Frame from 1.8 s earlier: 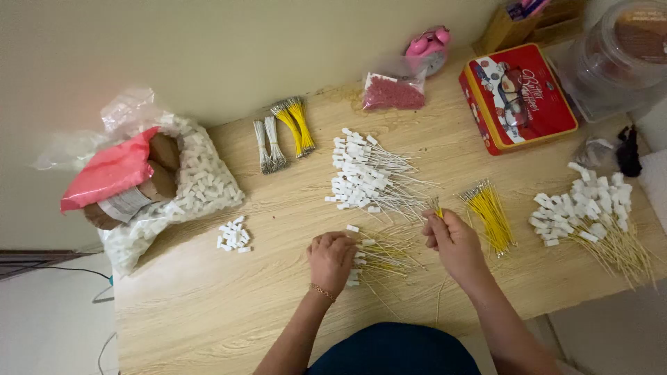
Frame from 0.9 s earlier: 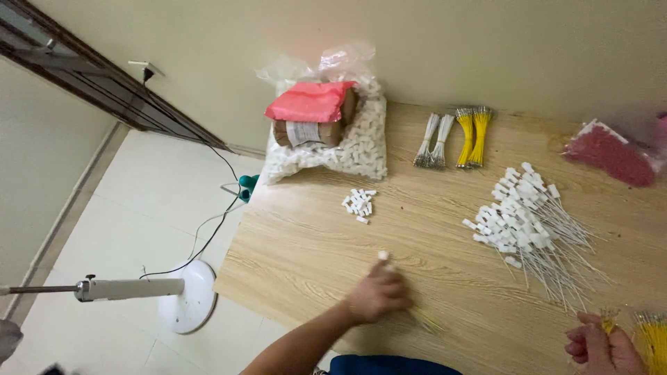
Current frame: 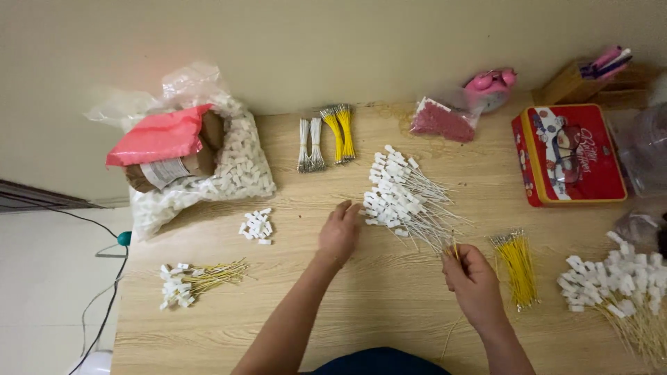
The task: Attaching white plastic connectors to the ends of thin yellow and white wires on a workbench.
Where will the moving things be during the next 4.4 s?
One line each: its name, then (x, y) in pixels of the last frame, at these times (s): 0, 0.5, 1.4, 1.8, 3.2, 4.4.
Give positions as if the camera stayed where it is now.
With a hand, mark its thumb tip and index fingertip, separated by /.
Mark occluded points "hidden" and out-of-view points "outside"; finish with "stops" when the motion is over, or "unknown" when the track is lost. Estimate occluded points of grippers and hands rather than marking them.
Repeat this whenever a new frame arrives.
small bunch of yellow wires: (454, 251) (436, 259) (411, 263) (406, 261) (453, 266) (433, 268)
white connector with wire: hidden hidden hidden hidden (399, 242) (401, 261)
left hand: (353, 227)/(359, 205) (349, 245)/(350, 237) (380, 261)/(384, 250) (382, 262)/(385, 253) (400, 250)/(405, 238) (390, 254)/(397, 248)
right hand: (447, 260)/(443, 257) (422, 269)/(420, 256) (407, 271)/(402, 256) (401, 270)/(404, 262) (443, 276)/(441, 273) (420, 275)/(420, 274)

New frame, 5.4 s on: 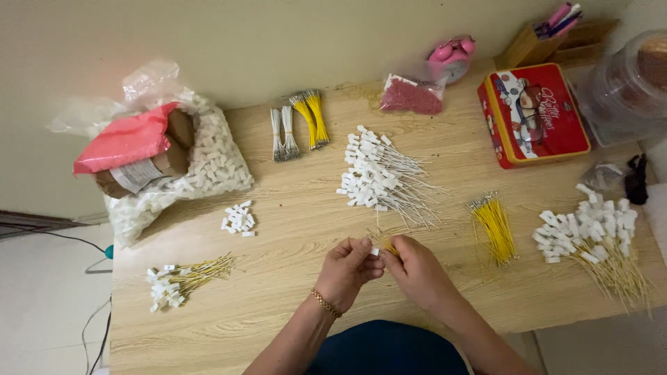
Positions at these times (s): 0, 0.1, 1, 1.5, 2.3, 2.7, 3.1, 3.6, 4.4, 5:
small bunch of yellow wires: (391, 249) (386, 249) (461, 257) (441, 259) (429, 227) (412, 226) (393, 229) (400, 234) (398, 242) (391, 238)
white connector with wire: (374, 251) (369, 254) (345, 263) (341, 266) (334, 269) (334, 269) (334, 269) hidden hidden hidden
white connector with wire: hidden hidden hidden hidden (341, 197) (337, 206) (353, 232) (361, 233) (364, 237) (366, 241)
left hand: (365, 242)/(367, 251) (358, 246)/(359, 253) (342, 252)/(340, 243) (358, 221)/(355, 213) (341, 202)/(336, 197) (336, 211)/(334, 205) (351, 236)/(356, 223) (352, 233)/(358, 225) (353, 235)/(361, 229) (354, 238)/(363, 232)
right hand: (383, 255)/(390, 261) (383, 254)/(387, 258) (458, 261)/(465, 262) (440, 264)/(448, 268) (420, 231)/(416, 240) (398, 234)/(394, 232) (380, 237)/(377, 230) (385, 242)/(384, 238) (384, 249)/(383, 241) (380, 247)/(381, 240)

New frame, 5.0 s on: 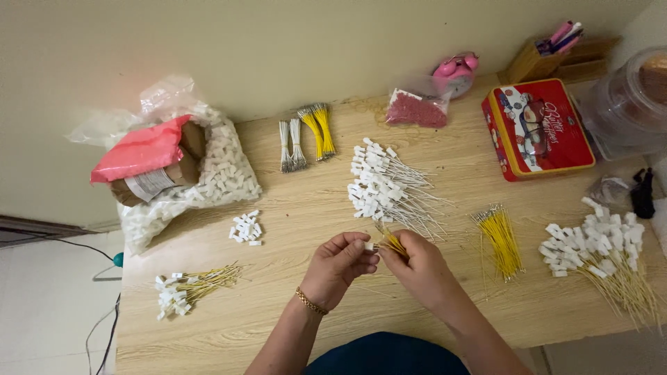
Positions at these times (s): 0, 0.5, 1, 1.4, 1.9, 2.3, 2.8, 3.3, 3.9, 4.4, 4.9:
small bunch of yellow wires: (395, 244) (384, 249) (439, 221) (432, 226) (426, 225) (410, 238) (410, 246) (408, 245) (405, 239) (384, 245) (430, 227)
white connector with wire: (370, 247) (366, 252) (341, 257) hidden hidden hidden hidden hidden hidden hidden hidden
white connector with wire: hidden hidden hidden hidden (374, 209) (383, 235) (375, 240) (375, 241) (375, 240) (370, 249) hidden
left hand: (358, 244)/(366, 238) (361, 252)/(365, 248) (341, 255)/(341, 252) (379, 190)/(375, 187) (378, 214)/(376, 208) (383, 240)/(385, 236) (377, 246)/(376, 226) (375, 248)/(375, 229) (370, 240)/(369, 225) (367, 249)/(366, 241) (345, 250)/(347, 249)
right hand: (384, 253)/(385, 246) (376, 259)/(383, 264) (437, 229)/(433, 221) (428, 236)/(423, 230) (413, 235)/(410, 230) (397, 248)/(396, 246) (404, 253)/(403, 247) (397, 255)/(400, 257) (399, 248)/(399, 249) (380, 254)/(381, 256) (426, 233)/(428, 220)

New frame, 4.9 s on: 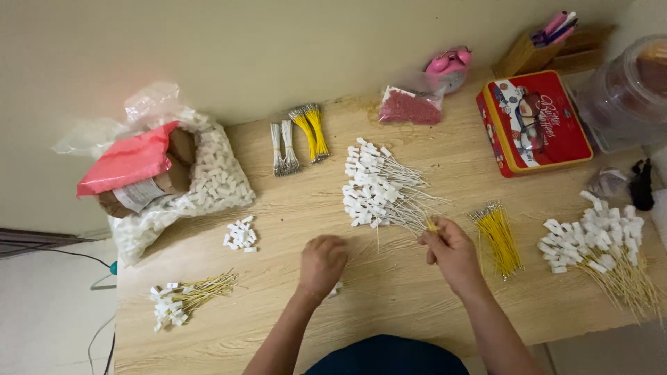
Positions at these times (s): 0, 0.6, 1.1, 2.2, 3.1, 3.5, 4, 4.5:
small bunch of yellow wires: (431, 227) (419, 230) (397, 236) (407, 242) (374, 252) (362, 253) (415, 230) (399, 234)
white connector with wire: hidden hidden (386, 240) (379, 243) (360, 259) (352, 265) hidden hidden
left hand: (345, 251)/(347, 250) (384, 210)/(385, 208) (382, 236)/(383, 234) (370, 239)/(376, 234) (354, 259)/(358, 253) (346, 267)/(349, 261) (357, 228)/(358, 215) (363, 221)/(364, 212)
right hand: (428, 234)/(429, 220) (415, 239)/(415, 235) (398, 245)/(395, 242) (399, 250)/(396, 253) (370, 263)/(371, 269) (360, 266)/(368, 275) (414, 234)/(408, 238) (404, 240)/(400, 237)

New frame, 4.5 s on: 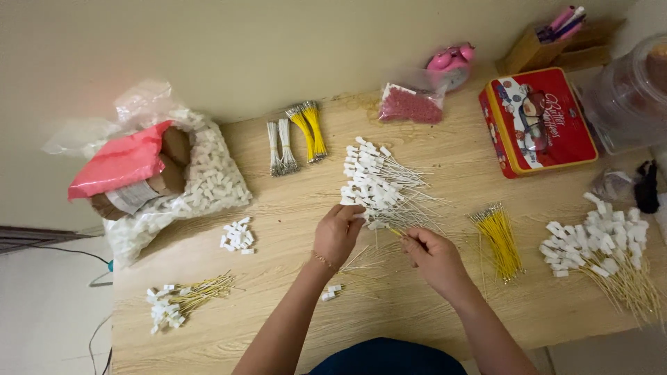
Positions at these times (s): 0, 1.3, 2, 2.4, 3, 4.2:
small bunch of yellow wires: (400, 234) (394, 255) (396, 252) (387, 262) (363, 278) (443, 261)
white connector with wire: (363, 216) (369, 253) (366, 252) (353, 258) (337, 279) hidden
left hand: (363, 221)/(365, 212) (377, 255)/(379, 256) (372, 254)/(375, 249) (356, 266)/(357, 252) (343, 284)/(345, 273) (332, 262)/(332, 254)
right hand: (405, 241)/(401, 237) (393, 264)/(389, 261) (387, 262)/(384, 258) (380, 272)/(377, 262) (360, 292)/(357, 286) (442, 270)/(443, 264)

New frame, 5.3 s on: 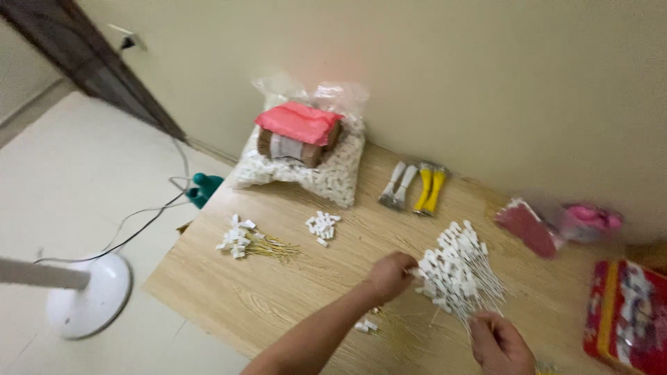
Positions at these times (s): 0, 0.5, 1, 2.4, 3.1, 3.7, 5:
small bunch of yellow wires: (476, 320) (475, 307) (474, 315) (467, 330) (516, 369) (525, 352) (490, 330)
white connector with wire: (416, 272) (439, 284) (442, 290) (397, 302) hidden hidden hidden
white connector with wire: hidden hidden hidden hidden hidden (452, 287) (472, 319)
left hand: (413, 278)/(414, 269) (434, 289)/(441, 279) (433, 291)/(443, 282) (390, 309)/(400, 302) (439, 276)/(449, 269) (446, 290)/(451, 287) (467, 313)/(476, 315)
right hand: (474, 325)/(472, 320) (466, 310)/(467, 303) (464, 317)/(470, 307) (466, 333)/(459, 325) (506, 367)/(503, 364) (514, 351)/(511, 343) (489, 336)/(487, 328)

